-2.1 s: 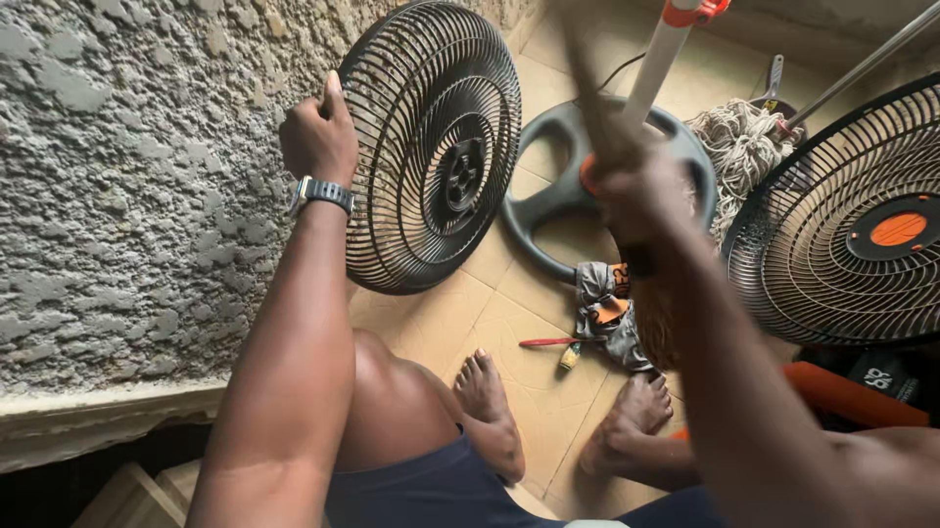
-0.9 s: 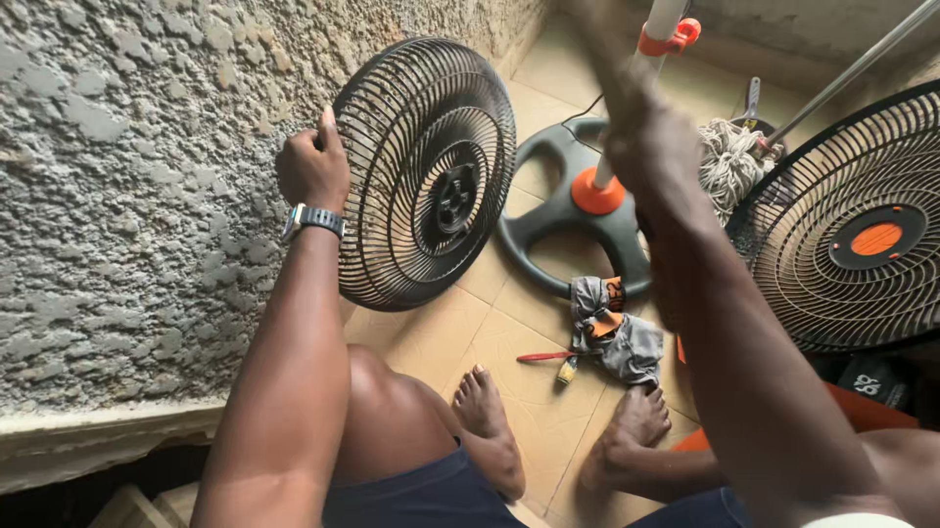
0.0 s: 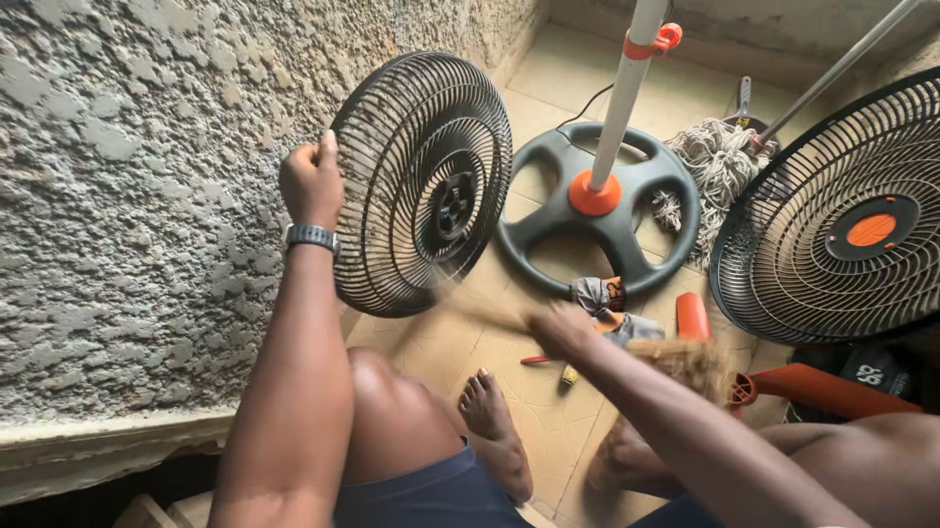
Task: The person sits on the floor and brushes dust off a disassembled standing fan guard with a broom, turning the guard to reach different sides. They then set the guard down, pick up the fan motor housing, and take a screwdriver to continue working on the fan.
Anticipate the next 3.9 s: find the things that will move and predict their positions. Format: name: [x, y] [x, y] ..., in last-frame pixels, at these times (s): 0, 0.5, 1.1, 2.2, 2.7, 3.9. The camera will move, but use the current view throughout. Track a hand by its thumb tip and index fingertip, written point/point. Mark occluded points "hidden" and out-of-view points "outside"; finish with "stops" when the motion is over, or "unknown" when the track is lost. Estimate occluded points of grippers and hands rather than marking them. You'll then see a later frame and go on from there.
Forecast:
black rear fan guard with black hub: [423, 186] [432, 190] [446, 183] [439, 190] [431, 183] [436, 203]
straw hand broom: [580, 337] [662, 289] [618, 219] [679, 246] [623, 315] [722, 240]
left hand: [331, 124]/[332, 167] [370, 118]/[369, 154] [403, 125]/[425, 153] [333, 117]/[355, 148] [332, 111]/[353, 146] [301, 123]/[311, 171]
right hand: [535, 311]/[540, 307] [587, 300]/[582, 283] [589, 244]/[562, 182] [633, 248]/[597, 217] [587, 303]/[537, 274] [657, 230]/[632, 197]

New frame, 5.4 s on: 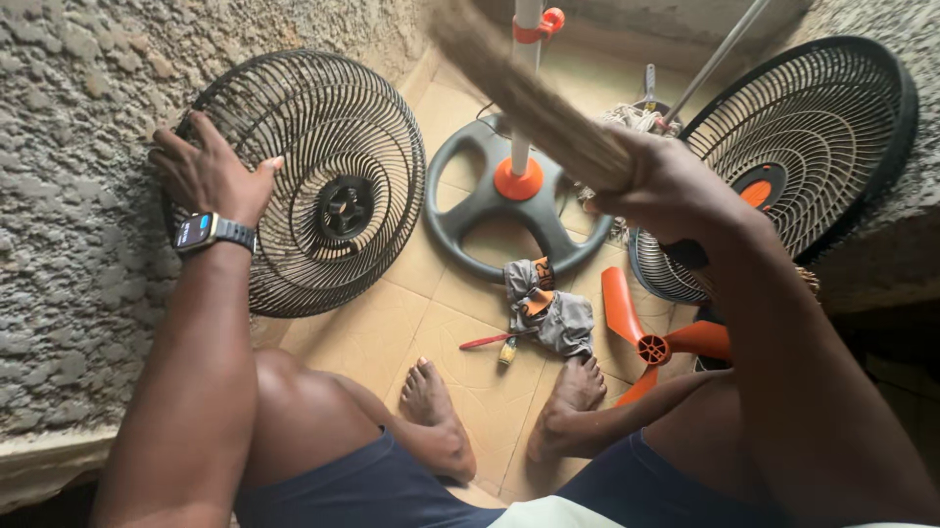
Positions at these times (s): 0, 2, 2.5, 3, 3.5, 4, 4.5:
black rear fan guard with black hub: [308, 185] [257, 169] stops
black front fan guard with orange badge: [778, 169] [778, 169] [772, 159] [649, 165] [467, 226] [455, 209] [443, 203]
straw hand broom: [632, 169] [894, 164] outside [880, 154] [693, 159] [584, 392] [643, 289]
left hand: [277, 164]/[189, 110] [755, 318]/[735, 287] [724, 246]/[738, 234] [545, 156]/[547, 164] [379, 183]/[378, 214] [387, 113]/[360, 165] [380, 110]/[347, 157]
right hand: [588, 208]/[573, 141] outside outside [907, 98]/[915, 77] [639, 178]/[679, 122] [532, 362]/[530, 351] [595, 276]/[597, 262]

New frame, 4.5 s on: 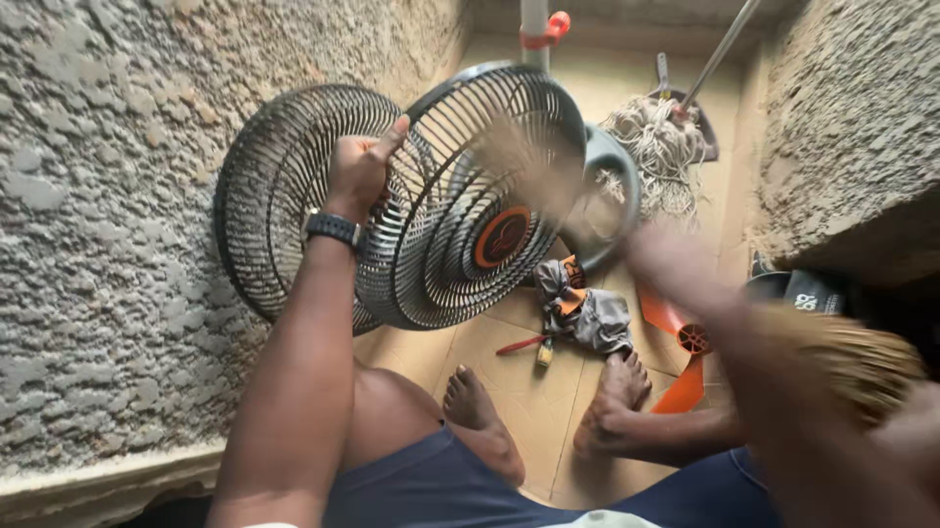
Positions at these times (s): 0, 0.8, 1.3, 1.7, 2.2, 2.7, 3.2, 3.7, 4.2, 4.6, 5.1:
black front fan guard with orange badge: [470, 202] [460, 210] [456, 222] [451, 211] [442, 220] [453, 225] [451, 227] [451, 218] [427, 203] [431, 192] [425, 200]
straw hand broom: [683, 271] [753, 290] [673, 330] [769, 127] [771, 184] [772, 228] [701, 212] [639, 263] [600, 293] [677, 303] [668, 312]
left hand: [401, 121]/[374, 169] [378, 133]/[357, 181] [382, 138]/[358, 183] [373, 135]/[356, 182] [365, 138]/[342, 189] [387, 135]/[365, 188] [402, 132]/[376, 185] [388, 126]/[368, 177] [365, 125]/[358, 175] [340, 116]/[335, 168] [334, 124]/[319, 172]
right hand: [630, 262]/[630, 248] [693, 296]/[690, 285] [629, 311]/[631, 309] [705, 182]/[691, 137] [697, 178]/[690, 172] [704, 233]/[696, 208] [642, 219]/[626, 188] [602, 273]/[601, 256] [585, 322]/[584, 315] [634, 318]/[624, 297] [621, 319]/[590, 289]

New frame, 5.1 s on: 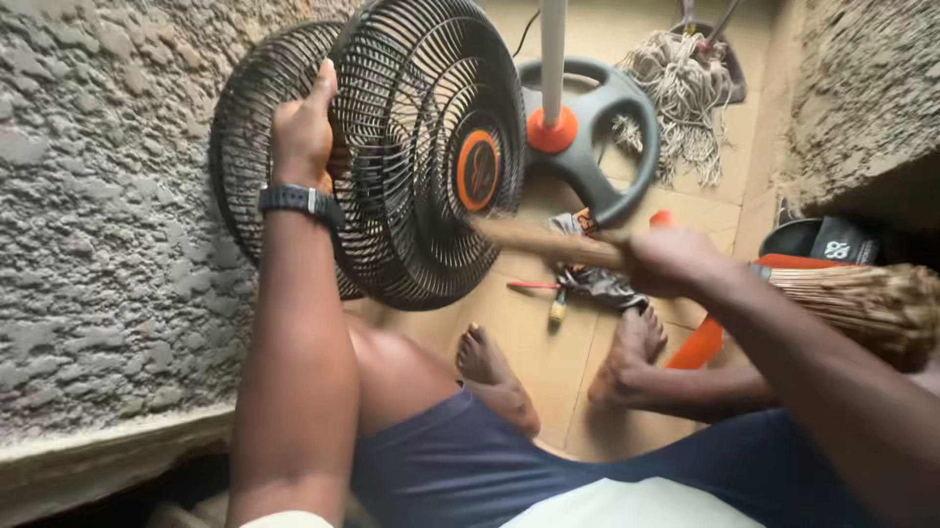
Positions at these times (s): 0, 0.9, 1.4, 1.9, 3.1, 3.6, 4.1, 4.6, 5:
black front fan guard with orange badge: [430, 151] [444, 169] [445, 166] [445, 166] [428, 162] [434, 176] [438, 170] [418, 205] [458, 210]
straw hand broom: [690, 267] [668, 246] [676, 195] [717, 109] [614, 289] [672, 183] [730, 159] [793, 186] [707, 160]
left hand: [326, 66]/[313, 123] [365, 63]/[363, 115] [364, 66]/[357, 120] [362, 72]/[349, 124] [332, 62]/[332, 110] [354, 68]/[349, 122] [358, 77]/[351, 133] [353, 117]/[349, 134] [385, 105]/[376, 146]
right hand: [640, 275]/[606, 245] [626, 233]/[612, 218] [620, 196]/[625, 179] [654, 140]/[672, 121] [590, 279]/[563, 252] [628, 213]/[602, 133] [675, 163]/[657, 101] [731, 183]/[705, 147] [654, 163]/[619, 98]

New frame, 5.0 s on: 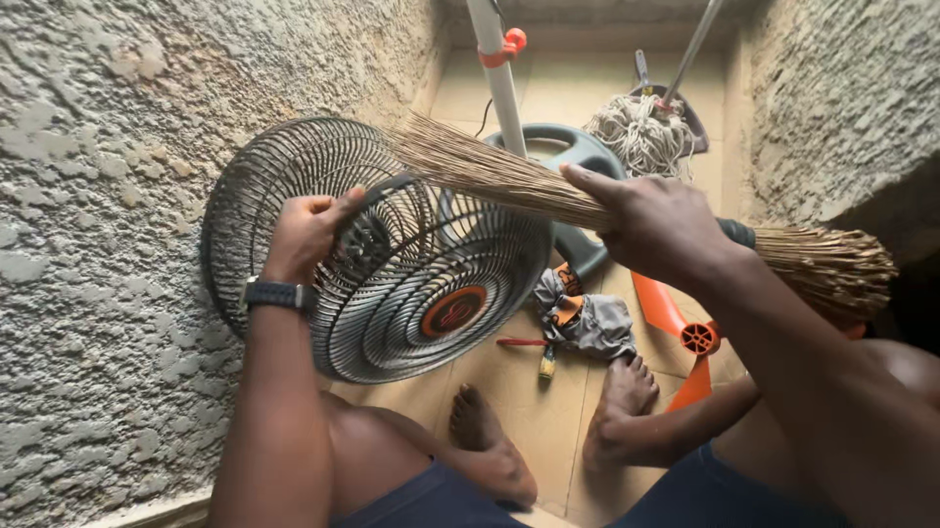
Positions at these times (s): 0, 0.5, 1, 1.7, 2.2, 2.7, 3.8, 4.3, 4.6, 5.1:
black front fan guard with orange badge: [433, 279] [454, 283] [436, 272] [424, 275] [420, 270] [422, 269] [416, 273] [412, 279] [410, 276] [395, 277]
straw hand broom: [654, 220] [683, 247] [705, 220] [654, 328] [659, 317] [727, 188] [683, 252] [682, 237] [724, 171] [643, 324]
left hand: [358, 192]/[352, 227] [382, 184]/[367, 217] [360, 185]/[330, 232] [339, 179]/[316, 227] [331, 179]/[309, 231] [325, 181]/[303, 235] [321, 187]/[320, 215] [317, 189]/[312, 223] [305, 193]/[305, 234] [285, 187]/[277, 229]
right hand: [606, 225]/[566, 170] [633, 251]/[593, 203] [663, 240]/[649, 212] [621, 295]/[617, 279] [608, 307]/[586, 273] [663, 196]/[653, 159] [618, 254]/[573, 193] [631, 248]/[606, 210] [672, 175]/[654, 145] [600, 293]/[592, 277]

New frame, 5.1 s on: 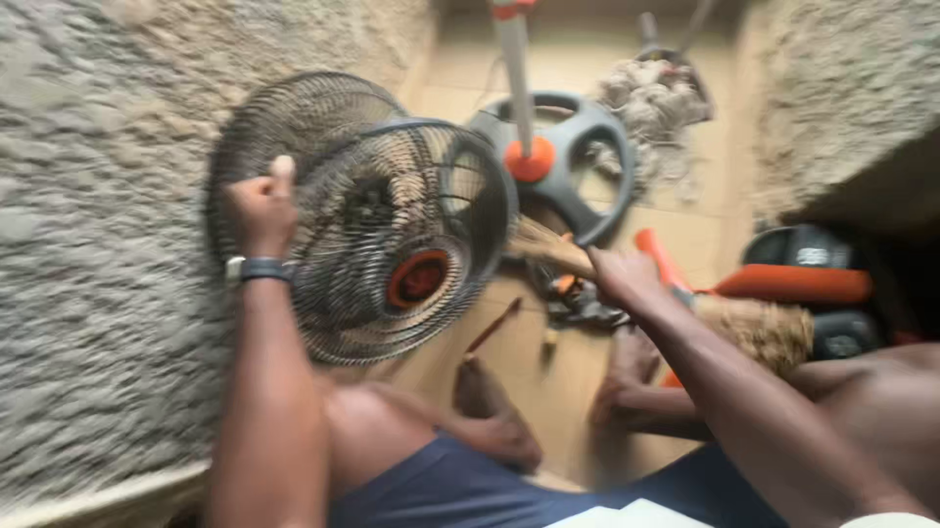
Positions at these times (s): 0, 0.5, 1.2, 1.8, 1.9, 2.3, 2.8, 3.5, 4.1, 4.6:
black front fan guard with orange badge: [399, 245] [398, 245] [402, 246] [402, 245] [404, 248] [400, 252] [409, 254] [394, 245] [399, 244] [444, 258]
straw hand broom: [646, 290] [631, 304] [640, 307] [666, 231] [636, 236] [607, 277] [595, 184] [670, 202] [665, 240] [707, 172]
left hand: [285, 150]/[277, 195] [290, 144]/[281, 196] [296, 141]/[284, 203] [286, 165]/[292, 201] [305, 160]/[302, 192] [329, 154]/[303, 201] [329, 155]/[307, 192] [302, 150]/[285, 205] [313, 149]/[298, 202] [395, 159]/[382, 198]
right hand: [604, 260]/[596, 245] [565, 280]/[554, 257] [570, 273]/[561, 255] [598, 234]/[575, 170] [583, 232]/[549, 177] [575, 275]/[557, 230] [559, 194]/[528, 160] [614, 217]/[622, 202] [593, 215]/[610, 211] [649, 191]/[650, 137]

